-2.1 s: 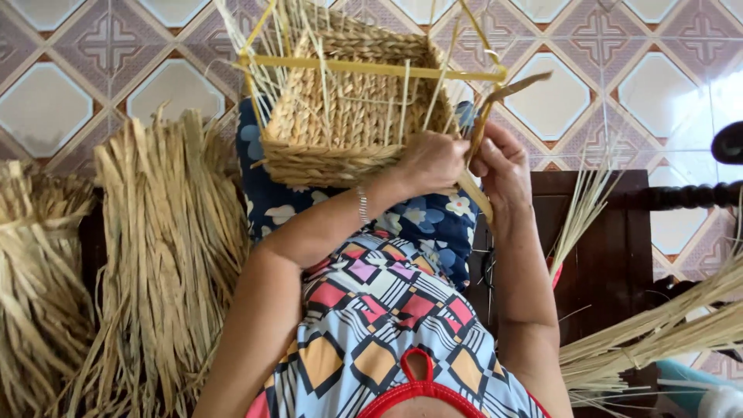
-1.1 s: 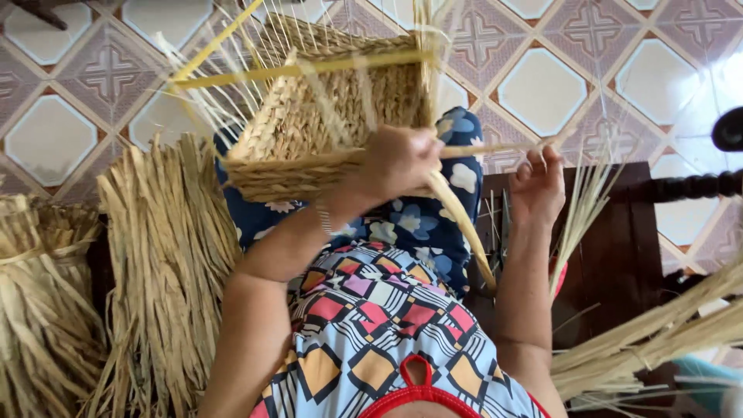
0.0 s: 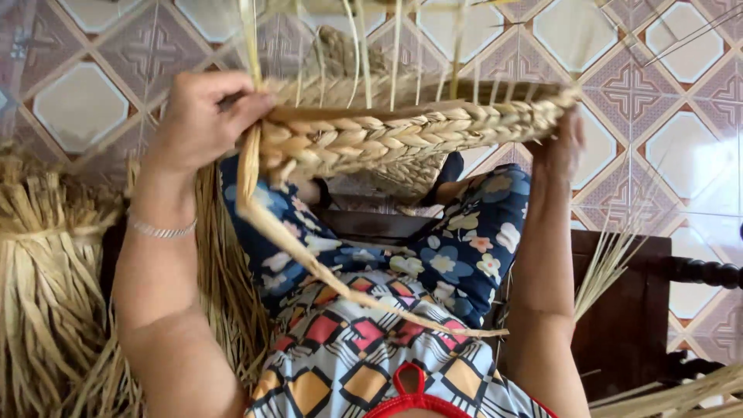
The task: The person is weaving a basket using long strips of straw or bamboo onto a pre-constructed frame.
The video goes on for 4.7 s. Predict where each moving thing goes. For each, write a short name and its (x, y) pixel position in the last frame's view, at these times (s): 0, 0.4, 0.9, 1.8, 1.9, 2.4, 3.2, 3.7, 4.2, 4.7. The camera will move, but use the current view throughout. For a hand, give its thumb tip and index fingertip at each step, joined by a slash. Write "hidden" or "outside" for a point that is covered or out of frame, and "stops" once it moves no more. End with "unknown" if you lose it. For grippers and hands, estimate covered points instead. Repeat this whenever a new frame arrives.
woven basket with yellow frame: (406, 110) (421, 120) (415, 122) (415, 126) (411, 120) (411, 123) (419, 119) (417, 120) stops
long pale straw strip: (304, 258) (305, 247) (328, 236) (432, 218) (431, 222) (370, 139) (401, 137) (393, 135) (418, 157) (437, 134)
short tan straw strip: (348, 114) (351, 126) (358, 139) hidden hidden hidden hidden (353, 168) (356, 173) (360, 178)
left hand: (272, 98)/(260, 115) (302, 118)/(293, 127) (320, 121)/(313, 131) (331, 140)/(310, 148) (329, 137)/(310, 135) (336, 155)/(335, 133) (330, 148)/(336, 128) (334, 153)/(324, 151) (328, 160)/(323, 151) (328, 157)/(324, 154)
right hand: (573, 106)/(556, 93) (566, 156)/(559, 164) (425, 186)/(418, 182) (374, 156)/(381, 149) (373, 164)/(375, 150) (376, 143)/(379, 138) (413, 143)/(424, 138) (363, 161)/(361, 153) (348, 161)/(351, 116) (378, 172)/(378, 167)

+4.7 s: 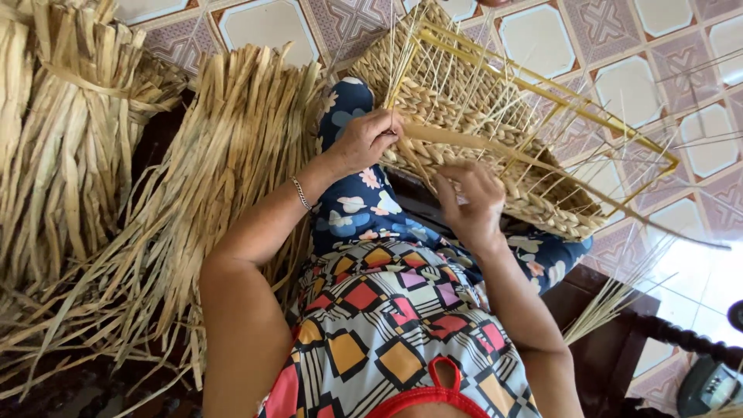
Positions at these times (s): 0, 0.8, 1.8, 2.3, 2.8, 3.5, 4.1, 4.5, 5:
long pale straw strip: (511, 153) (504, 208) (470, 120) (504, 117) (481, 184) (473, 191) (469, 226) (458, 237) (447, 226)
short tan straw strip: (418, 166) (431, 176) hidden hidden (409, 164) (425, 175) (422, 161) hidden hidden
left hand: (396, 133)/(395, 130) (404, 109)/(403, 102) (408, 122)/(405, 126) (414, 133)/(410, 130) (403, 125)/(400, 119) (407, 115)/(402, 101) (399, 150)/(421, 137) (417, 154)/(414, 148) (413, 139)/(415, 129)
right hand: (447, 166)/(450, 162) (428, 155)/(440, 155) (420, 145)/(429, 136) (422, 136)/(423, 142) (424, 178)/(423, 177) (445, 171)/(448, 167) (439, 138)/(441, 140) (417, 150)/(415, 144) (444, 139)/(459, 146)

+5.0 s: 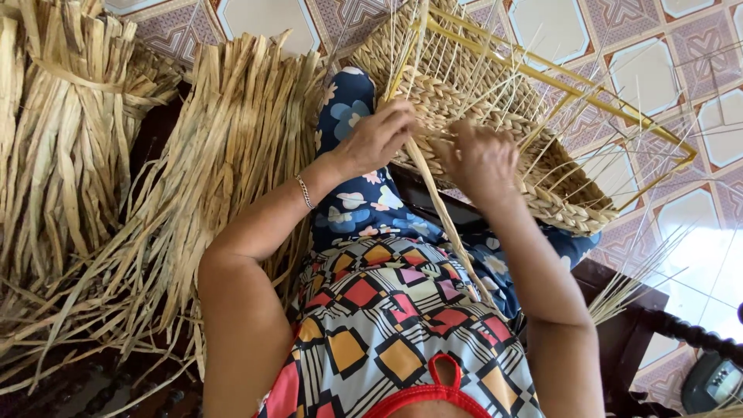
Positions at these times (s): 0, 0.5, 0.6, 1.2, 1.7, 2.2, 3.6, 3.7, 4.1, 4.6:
woven basket with yellow frame: (503, 128) (484, 126) (476, 127) (466, 126) (481, 128) (498, 133) (500, 127) stops
long pale straw strip: (447, 223) (430, 200) (419, 201) (420, 213) (420, 213) (444, 224) (530, 209) (538, 215) (484, 210) (443, 178)
long tapered straw strip: hidden hidden hidden (226, 70) (419, 143) hidden (557, 200) (539, 176) (556, 170) hidden
left hand: (413, 133)/(415, 123) (410, 111)/(410, 86) (396, 111)/(390, 80) (238, 84)/(236, 88) (363, 144)/(365, 139) (410, 127)/(408, 117) (410, 144)/(433, 136) (409, 155)/(433, 142) (426, 145)/(429, 137) (422, 127)/(422, 123)
right hand: (445, 133)/(460, 140) (432, 142)/(451, 158) (433, 143)/(454, 161) (419, 144)/(432, 152) (491, 121)/(461, 119) (708, 184)/(712, 174) (470, 157)/(472, 162) (463, 145)/(461, 145) (470, 144)/(475, 150) (444, 153)/(463, 148)

